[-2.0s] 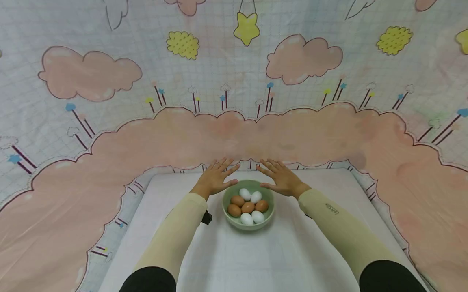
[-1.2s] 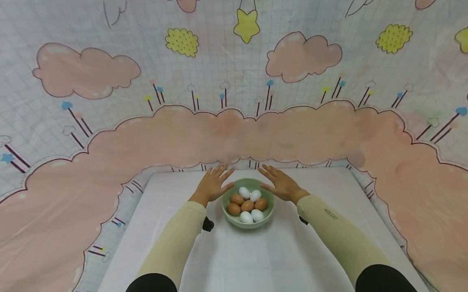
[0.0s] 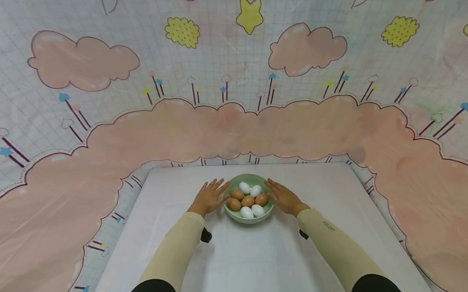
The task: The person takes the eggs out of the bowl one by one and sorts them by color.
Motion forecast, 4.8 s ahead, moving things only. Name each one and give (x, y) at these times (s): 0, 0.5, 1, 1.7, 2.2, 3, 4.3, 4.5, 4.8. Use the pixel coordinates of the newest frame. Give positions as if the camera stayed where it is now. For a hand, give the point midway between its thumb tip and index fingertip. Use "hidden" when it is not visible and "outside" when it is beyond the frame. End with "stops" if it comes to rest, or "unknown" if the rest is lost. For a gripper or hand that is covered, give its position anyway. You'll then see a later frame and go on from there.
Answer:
right hand: (261, 187) (263, 188) (264, 188) (265, 188) (266, 187) (254, 196) (252, 199) (252, 197) (252, 191)

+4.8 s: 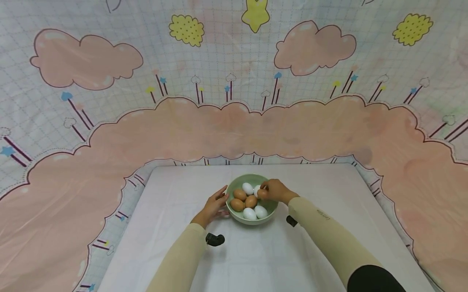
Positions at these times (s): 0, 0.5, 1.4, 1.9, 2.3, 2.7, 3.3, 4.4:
brown egg: (263, 194) (267, 187) (282, 186) (290, 188) (293, 191) (296, 196) stops
right hand: (256, 192) (262, 186) (277, 184) (285, 186) (288, 189) (292, 193) (292, 194) (295, 191)

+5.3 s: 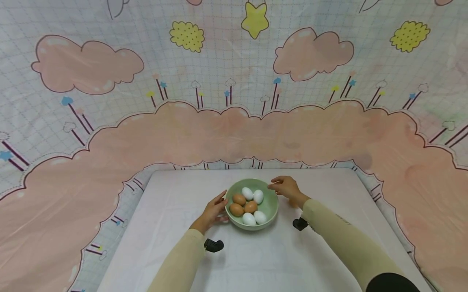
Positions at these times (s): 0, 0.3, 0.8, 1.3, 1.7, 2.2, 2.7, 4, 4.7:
brown egg: (250, 208) (250, 208) (250, 208) (249, 207) (249, 207) (249, 207) (252, 204) (266, 195) (277, 191)
right hand: (265, 184) (255, 189) (244, 200) (242, 204) (241, 204) (242, 204) (246, 202) (260, 192) (272, 188)

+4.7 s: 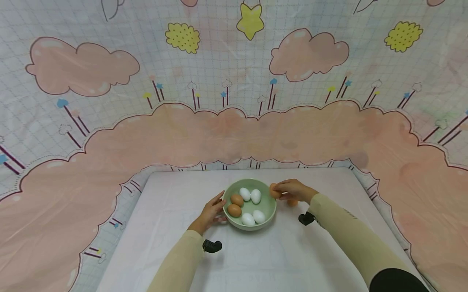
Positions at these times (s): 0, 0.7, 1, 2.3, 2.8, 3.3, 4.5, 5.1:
brown egg: (275, 191) (289, 191) (294, 192) (304, 200) (305, 201) (299, 199) stops
right hand: (270, 188) (283, 188) (287, 189) (300, 198) (300, 199) (302, 189) (253, 186) (249, 192)

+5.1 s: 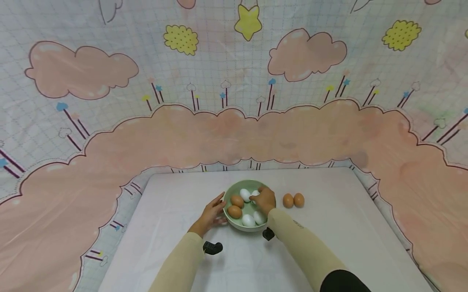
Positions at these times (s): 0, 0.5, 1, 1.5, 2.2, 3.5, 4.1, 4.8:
white egg: (255, 195) (255, 195) (255, 195) (253, 193) (261, 191) (282, 188) (299, 191) (308, 197)
right hand: (250, 193) (250, 195) (250, 194) (250, 191) (257, 189) (277, 187) (294, 189) (305, 195)

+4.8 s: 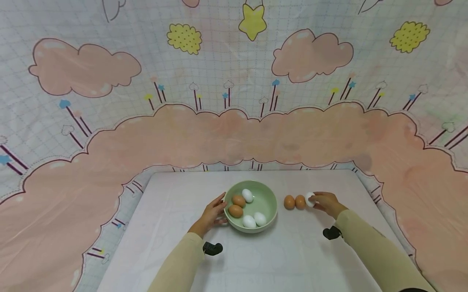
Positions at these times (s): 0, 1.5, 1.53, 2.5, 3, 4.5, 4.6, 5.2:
white egg: (310, 200) (310, 215) (310, 215) (304, 218) stops
right hand: (307, 197) (306, 212) (306, 213) (307, 208) (279, 189) (231, 205) stops

